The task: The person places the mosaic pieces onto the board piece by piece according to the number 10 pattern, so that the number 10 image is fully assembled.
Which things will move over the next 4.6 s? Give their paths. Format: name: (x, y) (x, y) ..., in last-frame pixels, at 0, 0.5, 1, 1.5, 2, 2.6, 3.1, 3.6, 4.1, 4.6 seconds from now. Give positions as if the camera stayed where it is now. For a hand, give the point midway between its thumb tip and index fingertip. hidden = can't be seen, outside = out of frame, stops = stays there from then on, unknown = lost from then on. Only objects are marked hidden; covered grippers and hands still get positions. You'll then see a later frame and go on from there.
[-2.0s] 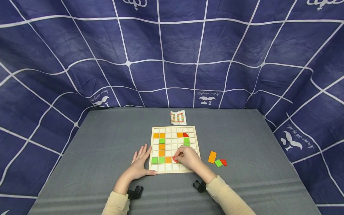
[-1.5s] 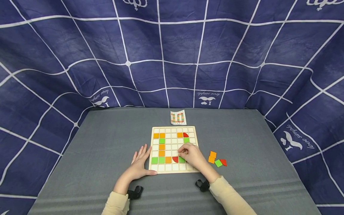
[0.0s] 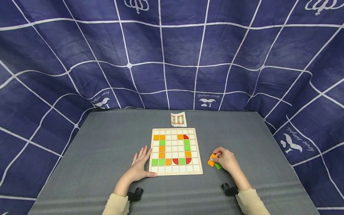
orange square tile: (213, 157) (206, 152) (189, 149) (176, 151) (175, 154) stops
right hand: (212, 159) (206, 155) (187, 149) (174, 152) (172, 154) (172, 155) (191, 148) (207, 157) (208, 166) (209, 164)

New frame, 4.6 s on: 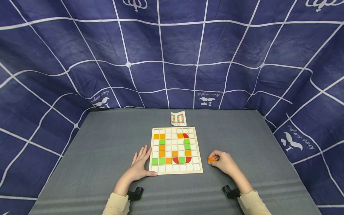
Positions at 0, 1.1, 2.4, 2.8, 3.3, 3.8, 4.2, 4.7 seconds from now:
orange square tile: (211, 160) (183, 144) (175, 147) stops
right hand: (209, 163) (182, 145) (174, 147) (192, 144) (213, 154) (213, 166) (214, 167) (218, 167)

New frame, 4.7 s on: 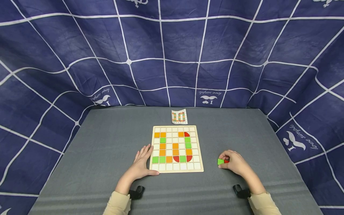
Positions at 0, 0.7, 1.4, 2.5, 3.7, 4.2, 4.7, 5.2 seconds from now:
green square tile: (221, 161) (216, 156) (191, 140) (175, 139) stops
right hand: (219, 166) (214, 159) (191, 142) (173, 139) (183, 137) (210, 143) (221, 161) (223, 167)

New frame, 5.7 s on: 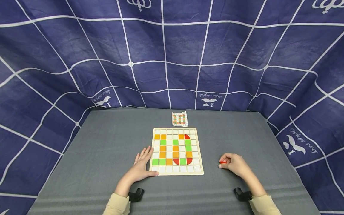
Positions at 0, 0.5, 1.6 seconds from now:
red quarter-circle tile: (223, 162) (203, 144) hidden
right hand: (220, 167) (199, 147) unknown

